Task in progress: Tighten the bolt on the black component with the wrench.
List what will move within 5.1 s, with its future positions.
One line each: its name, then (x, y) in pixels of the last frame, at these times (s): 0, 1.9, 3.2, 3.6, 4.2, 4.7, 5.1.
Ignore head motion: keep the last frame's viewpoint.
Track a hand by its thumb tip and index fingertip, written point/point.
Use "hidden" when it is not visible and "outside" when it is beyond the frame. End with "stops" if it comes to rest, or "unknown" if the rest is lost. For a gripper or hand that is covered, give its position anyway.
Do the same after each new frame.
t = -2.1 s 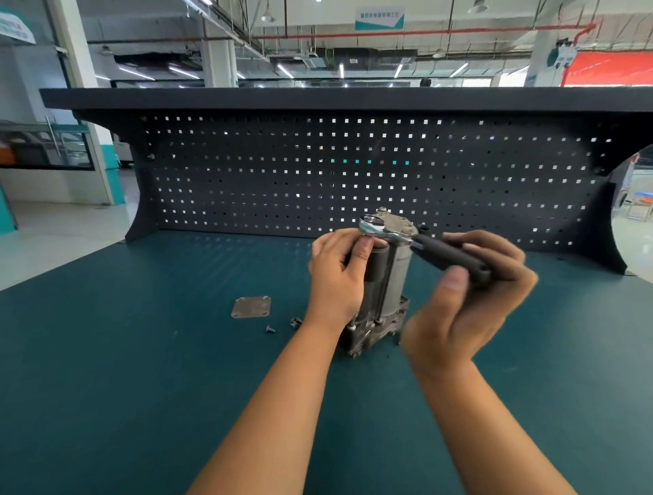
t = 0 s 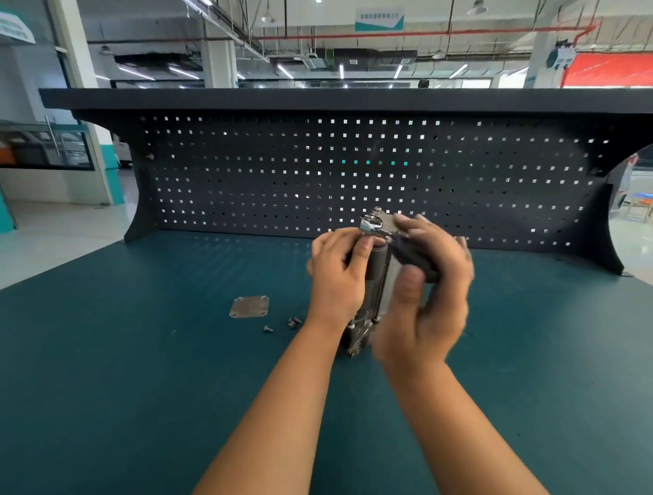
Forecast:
ratchet wrench with black handle and extension: (401, 246) (424, 245) (348, 241) (439, 228) (371, 243) (426, 244) (430, 220)
right hand: (408, 257)/(391, 231) (473, 261)/(480, 233) (332, 241)/(330, 219) (442, 208)/(438, 206) (356, 211)/(367, 227) (406, 212)/(403, 239) (428, 192)/(410, 215)

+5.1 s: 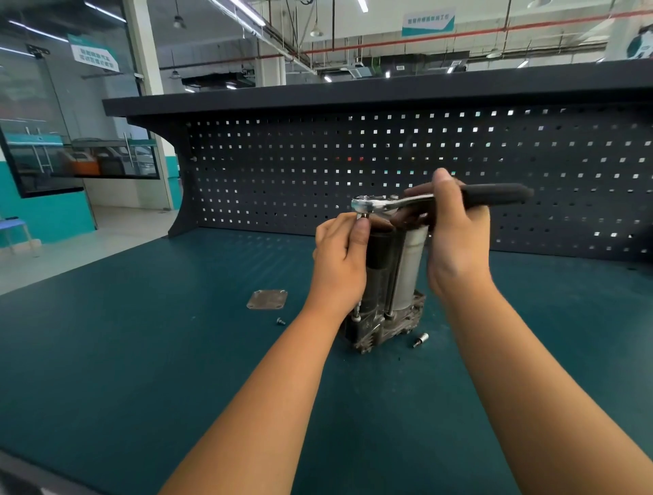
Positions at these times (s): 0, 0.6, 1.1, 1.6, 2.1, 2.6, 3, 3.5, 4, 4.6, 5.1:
ratchet wrench with black handle and extension: (437, 198) (399, 227) (531, 144) (506, 297) (504, 393) (505, 378) stops
grey and black metal compressor: (388, 278) (388, 278) (388, 278) (404, 279) (374, 287) (365, 276) (365, 277) (366, 273) (357, 284) (329, 315) (281, 323)
small silver socket bit: (420, 340) (420, 340) (420, 340) (420, 340) (420, 340) (420, 340) (424, 340) hidden hidden (532, 393) (532, 393)
left hand: (360, 218)/(376, 222) (365, 213)/(374, 232) (423, 242)/(402, 229) (413, 265)/(385, 199) (376, 276)/(350, 244) (361, 269)/(347, 254) (360, 267)/(346, 257) (359, 256)/(346, 253) (356, 286)/(331, 286) (325, 368)/(297, 336) (287, 351)/(214, 250)
right hand: (437, 168)/(414, 192) (380, 189)/(379, 210) (542, 104)/(536, 122) (451, 308)/(471, 312) (453, 438)/(466, 383) (431, 343)/(409, 326) (425, 344)/(405, 328) (527, 359)/(522, 366) (466, 340)/(474, 321) (395, 291)/(405, 295) (354, 285)/(394, 273)

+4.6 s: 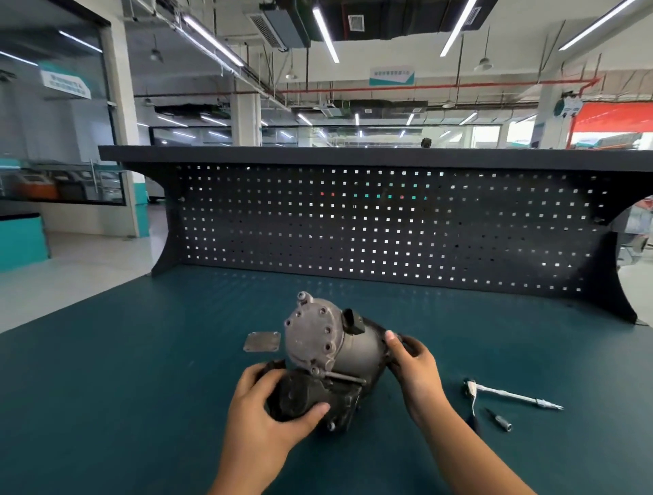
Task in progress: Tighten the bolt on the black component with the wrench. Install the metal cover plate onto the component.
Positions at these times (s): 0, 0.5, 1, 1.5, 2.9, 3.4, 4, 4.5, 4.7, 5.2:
grey and black metal compressor: (332, 362) (307, 373) (288, 392) (351, 404) hidden (402, 415) (409, 409) (403, 422) stops
square metal cover plate: (262, 342) (262, 342) (262, 342) (262, 342) (262, 342) (260, 342) (331, 303) (406, 364) (413, 381) (410, 391)
left hand: (327, 410)/(303, 382) (306, 398)/(237, 310) (234, 374)/(231, 357) (289, 329)/(293, 335) (345, 359)/(351, 358) (270, 346)/(240, 339) (306, 296)/(339, 294) (388, 379)/(407, 327) (398, 399)/(424, 344) (386, 426)/(385, 348)
right hand: (379, 335)/(386, 336) (346, 332)/(378, 319) (373, 330)/(381, 329) (414, 380)/(402, 359) unknown

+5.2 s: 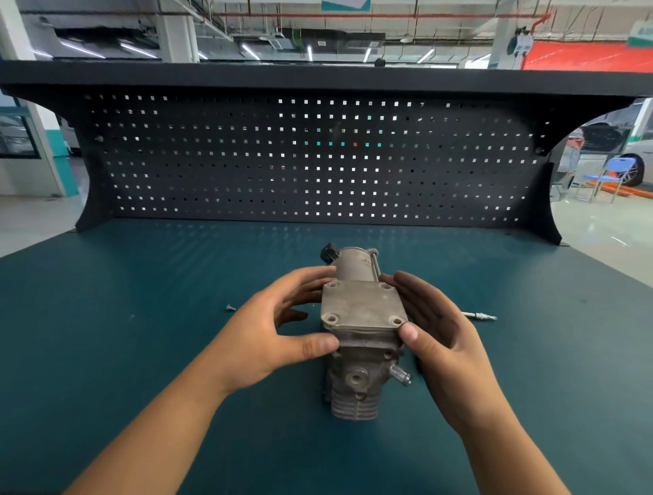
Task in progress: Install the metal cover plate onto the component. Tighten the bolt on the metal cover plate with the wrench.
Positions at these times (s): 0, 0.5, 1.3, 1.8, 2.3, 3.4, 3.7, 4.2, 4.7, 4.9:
small silver bolt: (231, 308) (231, 308) (231, 308) (231, 308) (227, 309) (327, 260) (325, 259) (338, 267) (330, 282) (329, 283)
left hand: (341, 345)/(340, 272) (340, 336)/(338, 278) (343, 336)/(338, 280) (230, 319)/(226, 299) (227, 309)/(226, 303) (333, 264)/(337, 265) (324, 250)/(342, 258) (353, 336)/(363, 277) stops
right hand: (387, 329)/(391, 278) (398, 323)/(392, 271) (398, 327)/(394, 281) (420, 313)/(398, 277) (417, 308)/(387, 283) (322, 273)/(328, 258) (327, 260)/(333, 250) (341, 260)/(336, 259) (330, 277)/(328, 275) (329, 281)/(322, 277)

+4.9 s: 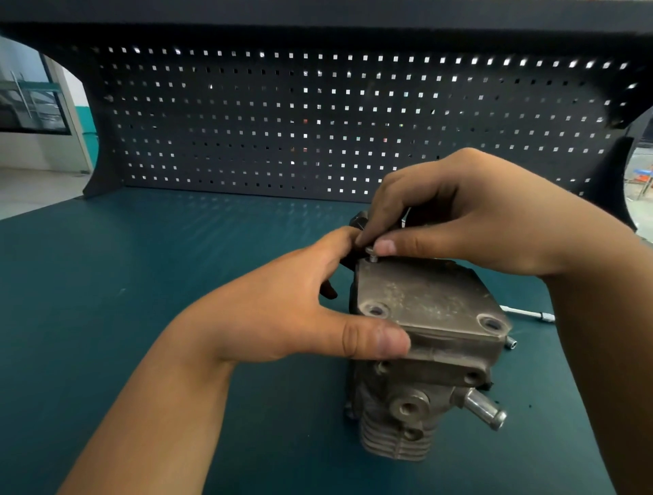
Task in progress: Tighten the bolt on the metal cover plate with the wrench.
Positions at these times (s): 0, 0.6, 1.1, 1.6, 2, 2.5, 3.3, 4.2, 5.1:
left hand: (419, 349)/(410, 248) (412, 353)/(404, 263) (413, 354)/(407, 250) (410, 354)/(405, 260) (416, 353)/(408, 252) (412, 352)/(406, 250) stops
right hand: (368, 252)/(358, 247) (363, 260)/(368, 251) (367, 250)/(356, 249) (357, 263)/(363, 251) (340, 245)/(369, 255) (365, 222)/(358, 234) (369, 260)/(353, 254) (366, 252)/(350, 240) (376, 260)/(351, 253)

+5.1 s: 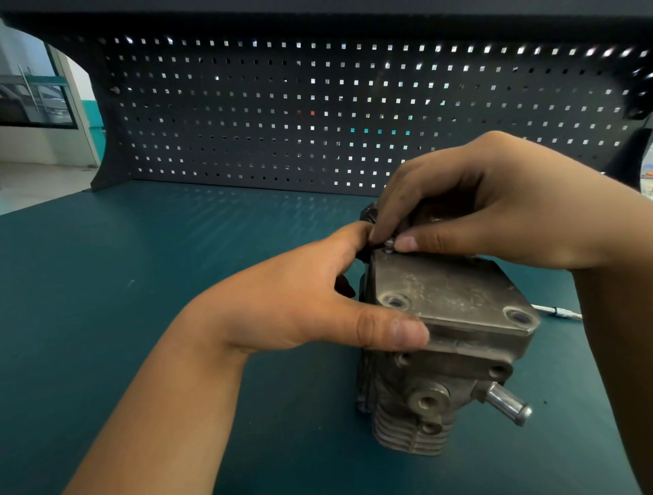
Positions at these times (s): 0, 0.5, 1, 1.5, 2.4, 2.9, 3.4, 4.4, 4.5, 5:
left hand: (442, 346)/(421, 238) (439, 349)/(420, 241) (435, 350)/(424, 251) (442, 353)/(436, 245) (442, 351)/(424, 244) (437, 352)/(421, 247) (444, 348)/(432, 250) (431, 350)/(419, 244) (432, 349)/(420, 243) (399, 325)/(414, 254)
right hand: (395, 250)/(368, 243) (381, 253)/(369, 239) (358, 257)/(381, 243) (347, 254)/(382, 256) (390, 246)/(371, 242) (377, 253)/(368, 247) (358, 248)/(373, 246) (382, 250)/(362, 250) (384, 248)/(362, 249) (401, 193)/(376, 181)

